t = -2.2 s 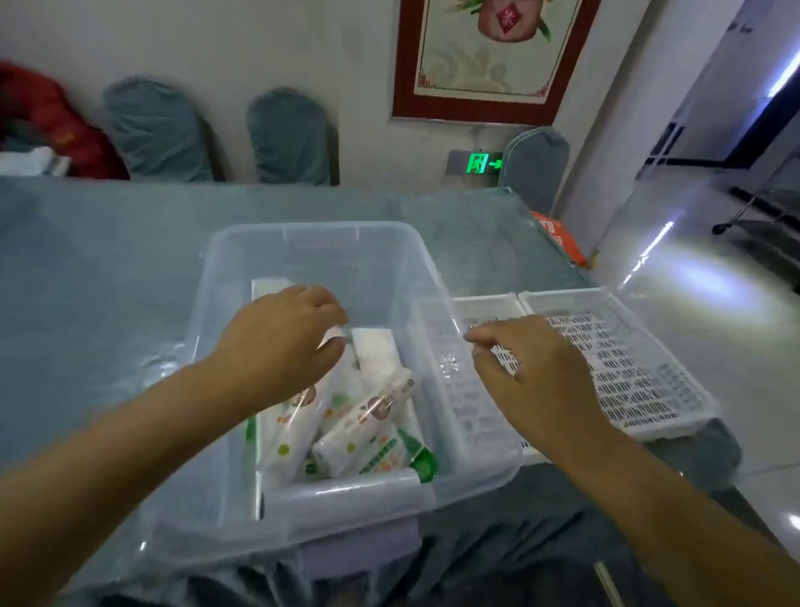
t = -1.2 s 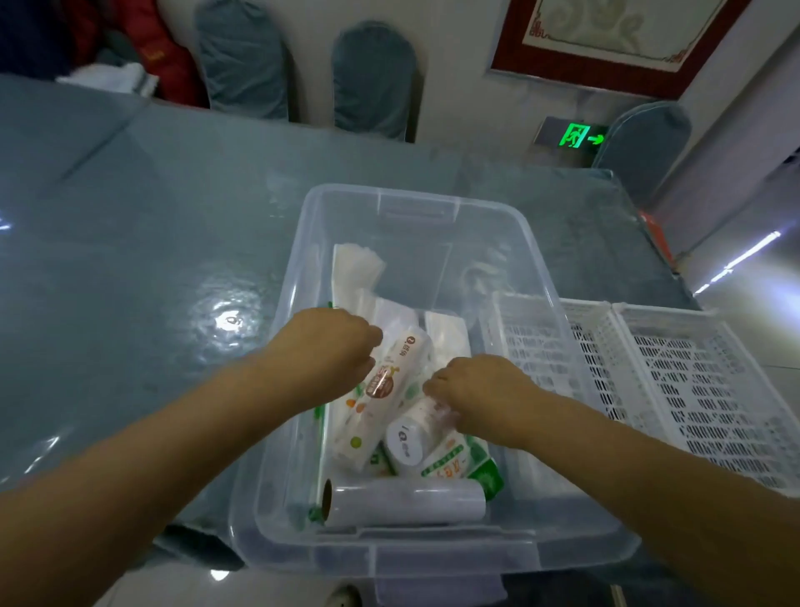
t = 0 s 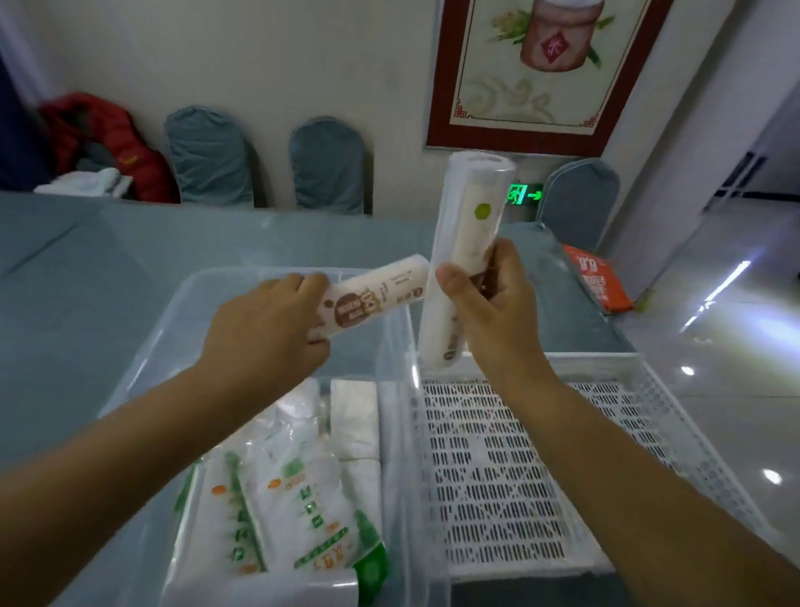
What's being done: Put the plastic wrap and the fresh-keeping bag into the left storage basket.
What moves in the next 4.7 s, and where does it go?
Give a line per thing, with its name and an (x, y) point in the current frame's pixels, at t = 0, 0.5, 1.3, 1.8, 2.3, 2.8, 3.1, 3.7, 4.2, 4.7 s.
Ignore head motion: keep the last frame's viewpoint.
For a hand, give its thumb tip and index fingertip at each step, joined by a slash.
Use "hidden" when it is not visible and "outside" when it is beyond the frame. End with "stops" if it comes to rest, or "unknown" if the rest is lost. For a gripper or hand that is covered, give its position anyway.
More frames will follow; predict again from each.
printed fresh-keeping bag roll: (464, 257) (599, 328) (516, 351) (463, 391) (471, 396) stops
printed fresh-keeping bag roll: (352, 304) (503, 371) (468, 371) stops
plain white plastic wrap roll: (278, 589) (278, 589) (278, 589) (278, 589) (278, 589) (278, 589) (278, 589) (278, 589) (264, 602) (242, 482)
left hand: (323, 338)/(323, 295) (479, 374)/(484, 351) (444, 381)/(440, 360) (434, 385)/(431, 377) (446, 395)/(432, 380) (457, 369)/(447, 357) (488, 286)/(488, 282) (188, 450)/(197, 435) (128, 489)/(156, 471) (195, 490)/(218, 414)
right hand: (439, 269)/(460, 252) (585, 325)/(587, 311) (514, 360)/(523, 340) (464, 398)/(463, 375) (495, 405)/(494, 379) (502, 384)/(500, 366) (508, 321)/(499, 313) (269, 470)/(262, 461) outside/(227, 583) (227, 515)/(229, 453)

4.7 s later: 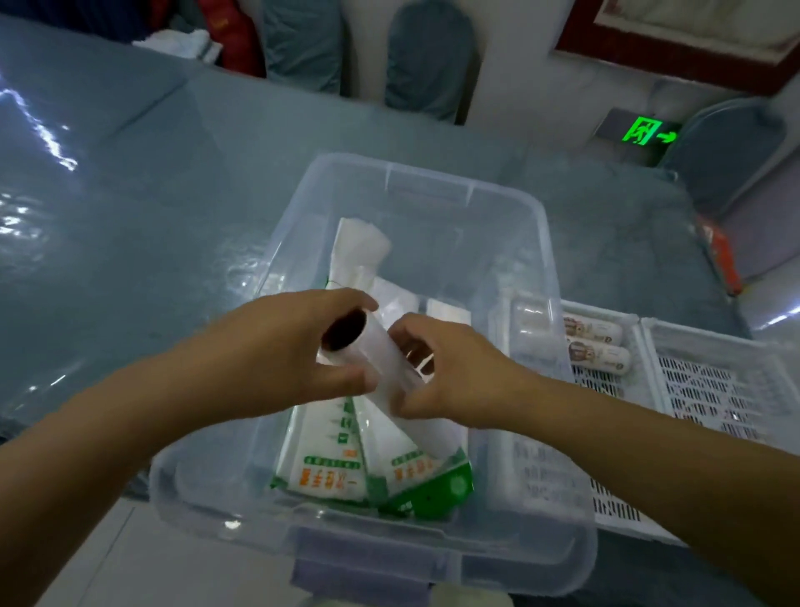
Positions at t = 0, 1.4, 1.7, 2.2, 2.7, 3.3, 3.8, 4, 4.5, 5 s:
plain white plastic wrap roll: (394, 382) (567, 370) (579, 369) hidden hidden hidden (584, 377) stops
green and white disposable glove pack: (410, 451) (410, 451) (410, 451) (410, 451) (409, 415) (261, 242) (266, 237) (275, 238) outside outside
green and white disposable glove pack: (328, 444) (328, 444) (328, 444) (328, 444) (328, 444) (328, 444) (345, 424) (392, 362) outside outside
left hand: (379, 382)/(387, 311) (576, 299)/(584, 268) (546, 277)/(552, 250) (301, 331)/(316, 308) (296, 364)/(307, 329) (257, 215)/(248, 194) (271, 211)/(260, 196) (281, 206)/(270, 192) (762, 127)/(739, 95) (719, 400)/(715, 382)
right hand: (380, 408)/(378, 350) (586, 396)/(590, 361) (592, 378)/(600, 342) (421, 331)/(410, 305) (399, 374)/(413, 345) (378, 294)/(396, 259) (374, 372)/(385, 366) (413, 313)/(427, 309) outside outside

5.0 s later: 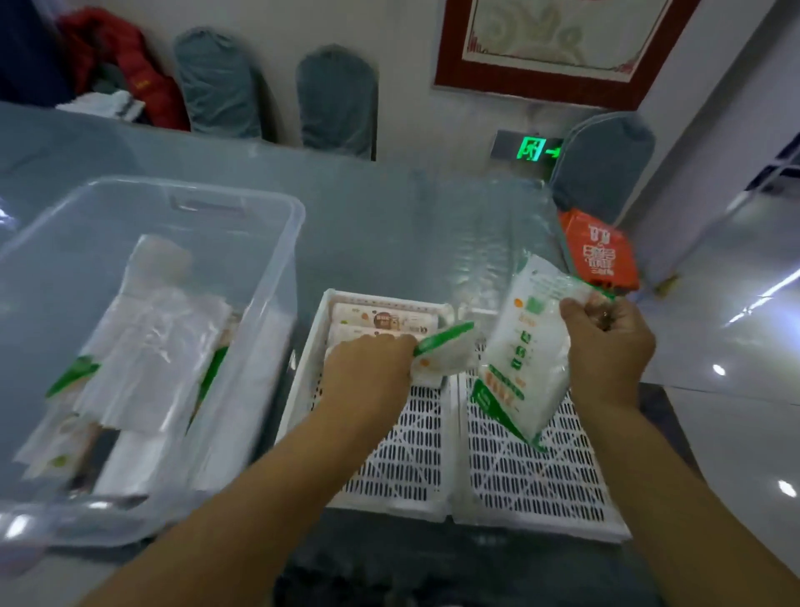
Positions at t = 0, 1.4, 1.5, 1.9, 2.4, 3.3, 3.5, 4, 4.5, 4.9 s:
green and white disposable glove pack: (438, 350) (386, 437) (384, 433) (381, 426) (381, 426) (381, 426) (381, 426) (381, 426) (372, 441) (382, 444)
green and white disposable glove pack: (531, 350) (458, 316) (434, 310) (350, 363) (375, 393) (375, 413) (377, 414) (362, 415) (361, 397) (362, 402)
left hand: (405, 359)/(409, 344) (373, 421)/(371, 412) (371, 414)/(378, 398) (321, 371)/(334, 353) (380, 418)/(378, 406) (377, 435)/(368, 383) (364, 448)/(365, 413) (342, 454)/(352, 433) (349, 409)/(359, 368) (345, 428)/(352, 419)
right hand: (567, 297)/(583, 316) (471, 279)/(484, 292) (445, 281)/(453, 291) (361, 346)/(369, 339) (436, 359)/(425, 348) (395, 452)/(389, 399) (395, 455)/(389, 398) (388, 450)/(386, 428) (380, 402)/(388, 408) (392, 410)/(390, 403)

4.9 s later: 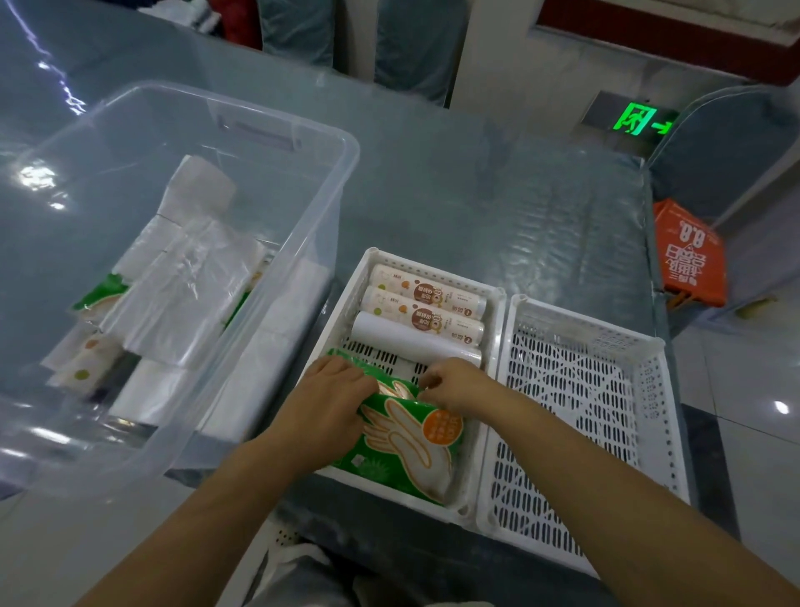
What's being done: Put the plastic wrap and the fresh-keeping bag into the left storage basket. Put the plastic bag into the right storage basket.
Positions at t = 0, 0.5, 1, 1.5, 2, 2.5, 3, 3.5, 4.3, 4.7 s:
green and white disposable glove pack: (385, 382) (399, 357) (393, 362) (401, 363) stops
left hand: (360, 411)/(370, 401) (379, 386)/(389, 342) (391, 436)/(410, 376) (302, 293)/(317, 268) outside/(20, 201) (3, 201)/(48, 192) (16, 199)/(60, 193) (69, 221)/(96, 217) (215, 256)/(205, 261) (189, 273)/(192, 261)
right hand: (416, 398)/(415, 387) (438, 360)/(437, 362) (435, 360)/(438, 366) (367, 239)/(363, 250) (133, 204)/(139, 216) (94, 263)/(190, 260) (140, 280)/(188, 262) (164, 286)/(204, 277) (242, 240)/(206, 273) (204, 256)/(209, 267)

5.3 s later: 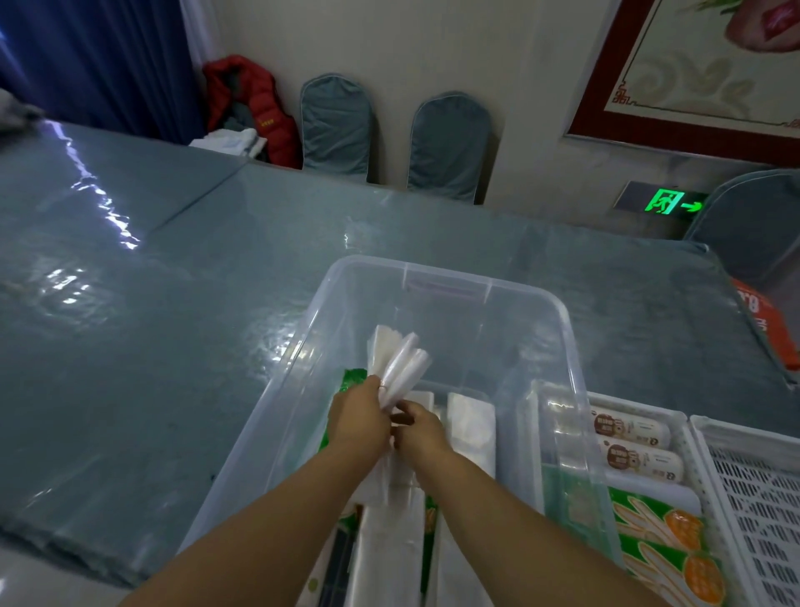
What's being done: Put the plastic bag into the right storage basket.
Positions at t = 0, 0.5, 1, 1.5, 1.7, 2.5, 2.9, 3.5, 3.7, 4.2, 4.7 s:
bunch of translucent plastic bags: (390, 400) (444, 322) outside outside outside outside outside outside stops
left hand: (376, 405)/(379, 396) (442, 332)/(439, 306) outside outside outside outside outside outside outside outside outside
right hand: (400, 418)/(388, 405) (456, 331)/(456, 336) outside outside outside outside outside outside outside outside outside

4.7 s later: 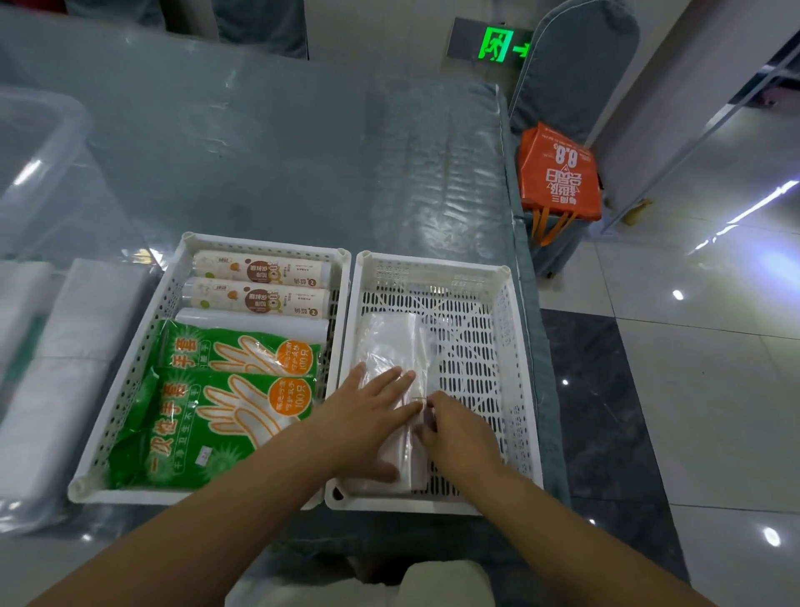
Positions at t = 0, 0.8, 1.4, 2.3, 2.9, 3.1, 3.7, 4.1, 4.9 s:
bunch of translucent plastic bags: (392, 398) (378, 422) stops
folded white plastic bag bundle: (19, 313) outside outside (41, 371) (66, 362) outside (96, 184) (106, 223) (271, 116)
folded white plastic bag bundle: (69, 369) (69, 369) (69, 369) (69, 369) (69, 369) (69, 369) (67, 375) (62, 385) outside
left hand: (400, 467)/(425, 391) outside outside outside outside outside outside (14, 357)/outside outside
right hand: (414, 417)/(418, 409) outside outside outside outside outside outside outside (137, 118)/(169, 77)

